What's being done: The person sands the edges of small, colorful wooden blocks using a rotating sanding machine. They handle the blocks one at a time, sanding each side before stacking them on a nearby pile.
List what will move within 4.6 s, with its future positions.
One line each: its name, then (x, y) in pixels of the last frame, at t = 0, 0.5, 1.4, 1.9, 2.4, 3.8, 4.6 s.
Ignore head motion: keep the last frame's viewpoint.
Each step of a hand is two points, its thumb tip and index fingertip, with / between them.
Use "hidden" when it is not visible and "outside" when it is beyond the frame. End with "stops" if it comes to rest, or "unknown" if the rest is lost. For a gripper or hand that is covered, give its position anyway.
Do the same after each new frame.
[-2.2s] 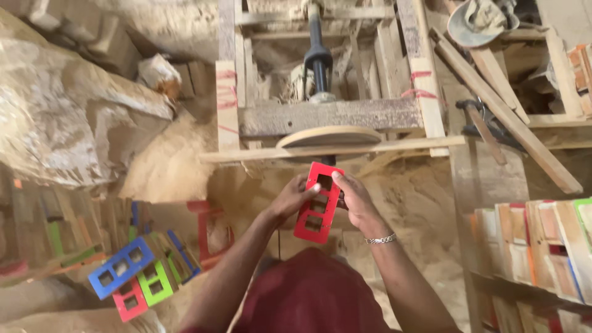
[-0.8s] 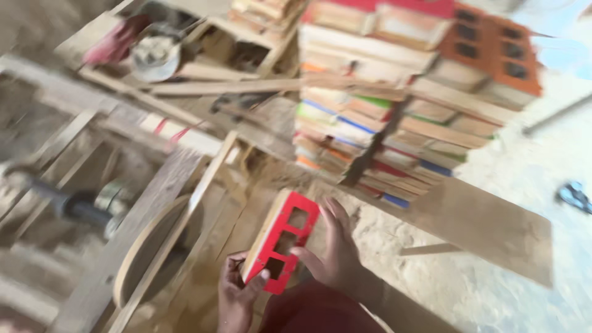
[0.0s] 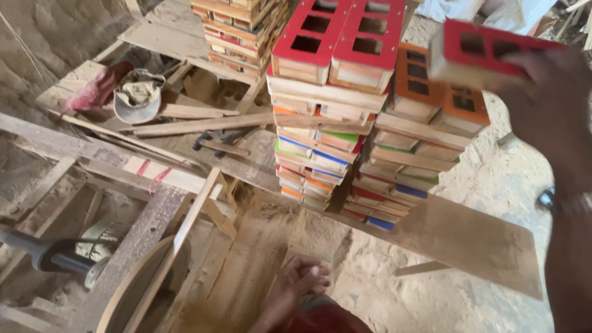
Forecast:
red-faced wooden block with three holes: (495, 57) (427, 59) hidden hidden hidden hidden hidden
left hand: (318, 271)/(319, 264) (255, 288)/(256, 287) outside outside outside (150, 318)/(146, 320) outside
right hand: (494, 92)/(508, 76) (437, 78)/(451, 58) (234, 321)/(234, 306) outside outside (159, 268)/(173, 285) (141, 329)/(159, 321)

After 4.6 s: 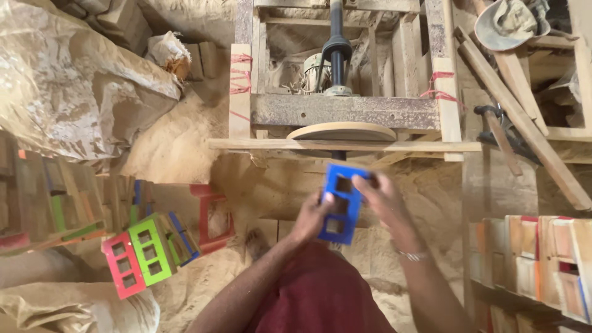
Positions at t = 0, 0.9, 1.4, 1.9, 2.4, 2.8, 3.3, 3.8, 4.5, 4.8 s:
blue-faced wooden block with three holes: (341, 203) (374, 185) (332, 196) (317, 167) (356, 169) (395, 202) (333, 185) (358, 187) (354, 194) (351, 167)
left hand: (332, 194)/(336, 193) (365, 172)/(365, 183) (313, 193)/(314, 182) (303, 169)/(300, 158) (347, 173)/(336, 164) (364, 202)/(343, 183) (321, 172)/(331, 179) (348, 174)/(349, 181) (330, 186)/(338, 182) (323, 162)/(330, 157)
right hand: (352, 181)/(354, 188) (383, 170)/(371, 177) (364, 185)/(361, 178) (350, 166)/(340, 184) (395, 162)/(385, 181) (416, 195)/(421, 190) (345, 174)/(331, 184) (370, 173)/(357, 181) (384, 187)/(375, 185) (378, 165)/(366, 172)

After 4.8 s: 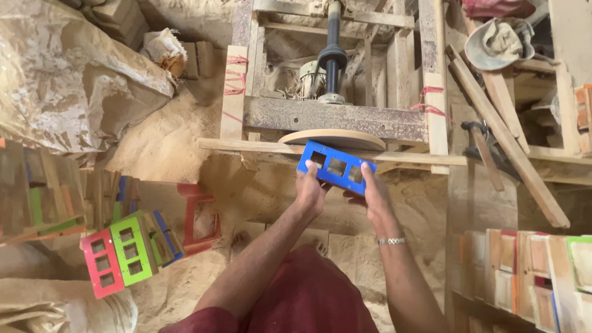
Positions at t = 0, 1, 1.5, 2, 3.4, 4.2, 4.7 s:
blue-faced wooden block with three holes: (337, 167) (316, 190) (303, 182) (329, 196) (315, 185) (328, 213) (327, 171)
left hand: (308, 161)/(316, 157) (305, 200)/(312, 205) (282, 184)/(288, 188) (302, 195)/(303, 185) (298, 195)/(311, 198) (308, 238)/(319, 237) (311, 175)/(317, 173)
right hand: (363, 166)/(351, 173) (339, 166)/(330, 170) (331, 160)/(322, 168) (356, 192)/(348, 191) (331, 160)/(322, 170) (373, 223)/(350, 204) (360, 173)/(344, 169)

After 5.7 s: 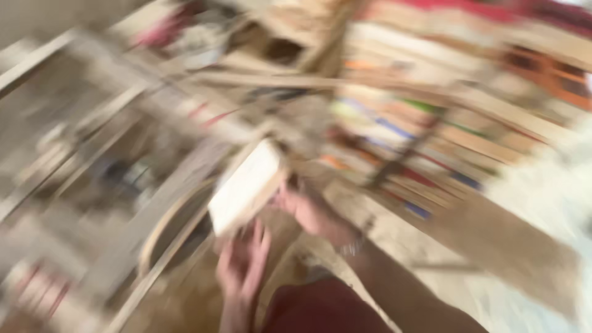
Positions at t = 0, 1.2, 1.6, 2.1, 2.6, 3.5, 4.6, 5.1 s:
green-faced wooden block with three holes: outside outside outside outside (187, 305) (159, 274) (199, 271) (207, 235)
left hand: (229, 243)/(237, 223) (210, 322)/(225, 331) outside outside (209, 321)/(215, 317) (162, 284)/(160, 281) (195, 266)/(205, 259) (199, 234)/(211, 236)
right hand: (280, 180)/(271, 186) (324, 176)/(324, 150) (263, 260)/(263, 249) (257, 270)/(253, 259) (225, 277)/(216, 266) (181, 233)/(192, 250) (194, 249)/(198, 253) (202, 216)/(208, 228)

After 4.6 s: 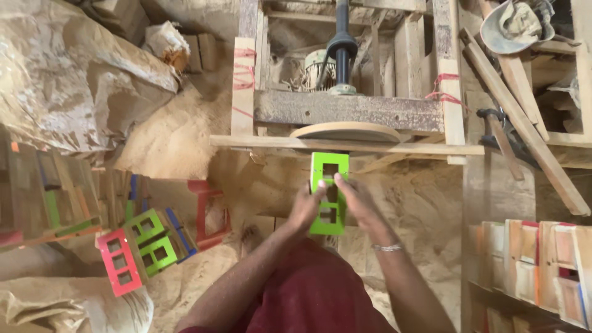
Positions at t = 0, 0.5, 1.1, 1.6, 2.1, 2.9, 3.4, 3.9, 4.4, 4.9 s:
green-faced wooden block with three holes: (328, 193) (351, 178) (364, 204) (313, 150) (366, 160) (331, 185) (356, 176) (382, 197) (353, 163) (335, 186)
left hand: (323, 183)/(327, 186) (341, 167)/(341, 176) (350, 189)/(354, 182) (292, 153)/(292, 143) (350, 166)/(345, 162) (321, 173)/(325, 174) (346, 166)/(344, 172) (372, 180)/(372, 171) (329, 157)/(336, 153) (329, 167)/(329, 155)
right hand: (339, 176)/(331, 178) (361, 162)/(350, 171) (374, 187)/(369, 189) (345, 149)/(332, 165) (399, 160)/(387, 175) (342, 169)/(331, 180) (368, 162)/(356, 170) (388, 172)/(381, 176) (383, 163)/(368, 171) (359, 199)/(342, 202)

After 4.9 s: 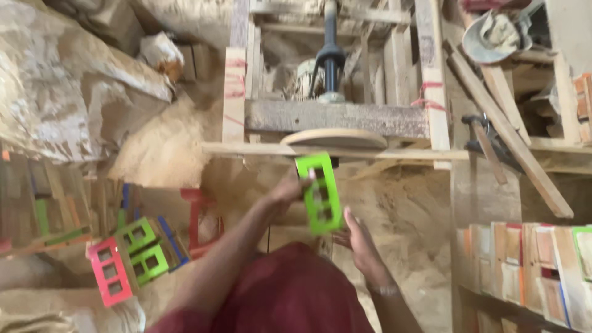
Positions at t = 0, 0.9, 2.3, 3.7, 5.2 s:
green-faced wooden block with three holes: (320, 193) (309, 178) (328, 203) (461, 297) hidden
left hand: (316, 174)/(315, 163) (283, 176)/(294, 180) (333, 184)/(331, 172) (411, 302)/(425, 276) (285, 240)/(281, 233)
right hand: (347, 205)/(332, 209) (335, 159)/(324, 168) (350, 192)/(350, 181) (501, 332)/(535, 306) (411, 272)/(431, 254)

